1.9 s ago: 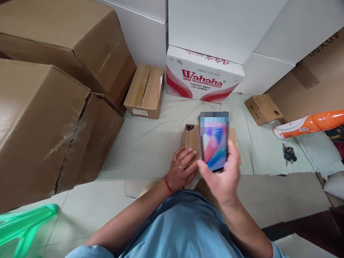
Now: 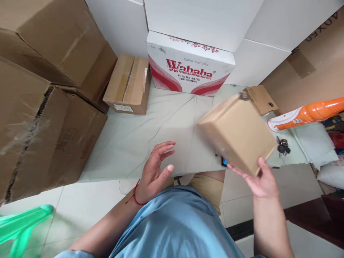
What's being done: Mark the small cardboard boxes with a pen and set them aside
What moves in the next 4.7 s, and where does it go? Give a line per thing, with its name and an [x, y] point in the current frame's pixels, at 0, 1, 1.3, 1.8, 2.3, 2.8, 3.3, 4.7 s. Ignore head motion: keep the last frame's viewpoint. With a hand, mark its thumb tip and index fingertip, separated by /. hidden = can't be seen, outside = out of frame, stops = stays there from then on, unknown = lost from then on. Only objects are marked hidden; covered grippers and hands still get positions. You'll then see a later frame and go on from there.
small plain cardboard box with a dark corner mark: [238, 134] [275, 133] [267, 128] [263, 130] stops
small narrow taped cardboard box with a white label: [127, 83] [127, 83] [127, 83] [127, 83] [129, 83] [186, 148] [186, 148] [180, 144]
left hand: [172, 165]/[174, 148] [165, 163]/[168, 162] [165, 163]/[168, 162] [149, 144]/[143, 135] [149, 106]/[111, 88] [165, 188]/[165, 174] [147, 129]/[154, 126] [130, 134]/[135, 140]
right hand: [257, 155]/[250, 149] [271, 143]/[269, 147] [267, 139]/[263, 142] [277, 153]/[279, 156] [275, 166]/[279, 167] [211, 156]/[211, 153] [211, 173]/[218, 166] [217, 148]/[212, 144]

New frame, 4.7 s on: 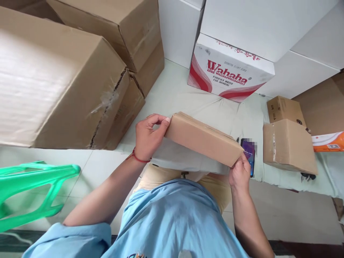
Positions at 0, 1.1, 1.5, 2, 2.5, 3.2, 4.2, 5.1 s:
small narrow taped cardboard box with a white label: [204, 139] [198, 137] [217, 141] [222, 139] [202, 137] [191, 147] [201, 139] [195, 137]
black and translucent pen: [238, 140] [238, 140] [238, 140] [238, 140] [238, 140] [238, 140] [260, 119] [217, 120]
left hand: [168, 119]/[169, 126] [160, 132]/[157, 136] [180, 138]/[179, 139] [188, 167]/[195, 146] [141, 127]/[156, 130] [190, 142]/[183, 129] [221, 184]/[217, 160] [217, 168]/[218, 152]
right hand: [238, 152]/[233, 148] [231, 155]/[226, 152] [251, 155]/[234, 154] [257, 158]/[245, 155] [217, 169]/[223, 156] [215, 171]/[207, 168] [245, 115]/[252, 119] [205, 113]/[203, 115]

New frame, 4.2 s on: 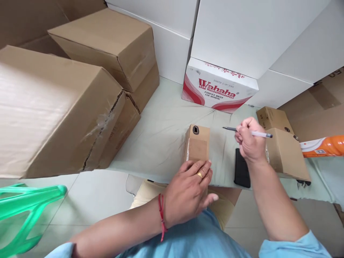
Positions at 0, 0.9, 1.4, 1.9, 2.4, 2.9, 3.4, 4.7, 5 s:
black smartphone: [241, 169] [241, 169] [241, 169] [241, 169] [241, 169] [241, 169] [241, 169] [239, 162] [243, 165]
small narrow taped cardboard box with a white label: [196, 153] [190, 150] [190, 150] [190, 150] [190, 150] [191, 150] [191, 150] [198, 147] [199, 157]
black and translucent pen: [248, 132] [210, 134] [210, 134] [211, 134] [211, 133] [213, 135] [213, 135] [222, 156] [222, 156]
left hand: [218, 199]/[212, 173] [213, 182]/[213, 165] [212, 182]/[212, 165] [212, 182]/[213, 164] [211, 183]/[213, 164] [210, 181]/[213, 165] [210, 182]/[213, 165] [209, 176]/[212, 177] [198, 205]/[201, 181]
right hand: [235, 128]/[242, 131] [198, 127]/[196, 129] [197, 129]/[195, 132] [198, 127]/[196, 129] [201, 128]/[199, 130] [202, 129]/[203, 136] [200, 131]/[198, 135] [236, 161]/[243, 149] [232, 173]/[252, 171]

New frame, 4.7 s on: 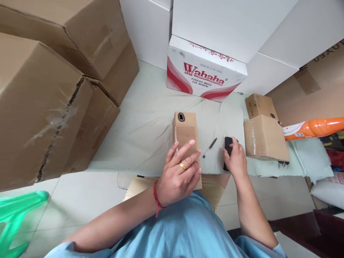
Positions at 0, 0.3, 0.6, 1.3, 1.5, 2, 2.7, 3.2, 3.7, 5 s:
black smartphone: [228, 150] [231, 154] [230, 154] [203, 141] [188, 136] [202, 133] [229, 155] [229, 160] stops
small narrow taped cardboard box with a white label: [186, 140] [191, 148] [190, 147] [183, 141] [174, 150] [182, 142] [196, 147] [193, 147] [243, 135] [241, 106]
left hand: [198, 168]/[201, 169] [187, 198]/[190, 174] [188, 185]/[195, 172] [189, 185]/[195, 173] [189, 186]/[193, 177] [188, 186]/[194, 173] [191, 186]/[194, 171] [177, 180]/[183, 163] [165, 157]/[162, 165] unknown
right hand: [225, 150]/[232, 138] [222, 161]/[240, 158] [221, 159]/[236, 155] [192, 158]/[213, 139] [176, 154]/[201, 132] [189, 150]/[213, 133] [220, 161]/[235, 156] [180, 187]/[207, 150] [254, 158]/[256, 150] [210, 153]/[204, 153]

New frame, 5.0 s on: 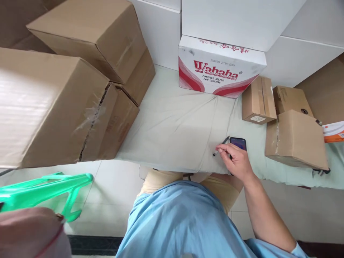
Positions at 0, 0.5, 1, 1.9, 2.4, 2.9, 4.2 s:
medium cardboard box with clear tape and a torn corner: [51, 108] [103, 125] [130, 134] [205, 143] [222, 146] [225, 142] [198, 127]
right hand: [220, 151]/[214, 151] [173, 159]/[169, 135] [175, 143]/[164, 141] [236, 155]/[227, 155] [238, 158]/[236, 155] [240, 152]/[237, 146] unknown

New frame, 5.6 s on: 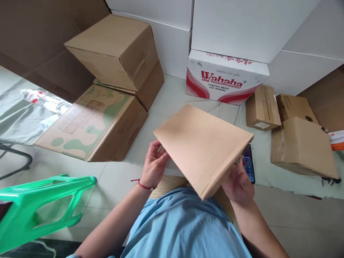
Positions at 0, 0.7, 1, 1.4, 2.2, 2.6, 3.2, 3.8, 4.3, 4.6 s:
medium cardboard box with clear tape and a torn corner: [203, 149] [220, 146] [225, 151] [198, 154] [194, 153] [207, 153] [189, 164] [189, 163] [192, 163] [192, 164]
black and translucent pen: hidden hidden hidden hidden [232, 143] [231, 146] [229, 148] [221, 142] [254, 153] [254, 142]
left hand: [172, 153]/[164, 144] [179, 169]/[182, 152] [175, 174]/[185, 158] [169, 152]/[174, 153] [168, 147]/[170, 140] [182, 170]/[175, 173] [199, 230]/[229, 216] [212, 213]/[221, 188] [219, 211]/[223, 184] [221, 210]/[223, 184]
right hand: [240, 168]/[232, 152] [244, 158]/[237, 151] [250, 158]/[245, 151] [230, 164]/[221, 148] [224, 167]/[220, 153] [230, 167]/[229, 141] [234, 148]/[230, 146] [223, 142]/[222, 140] [233, 148]/[232, 143] [224, 143]/[219, 146]

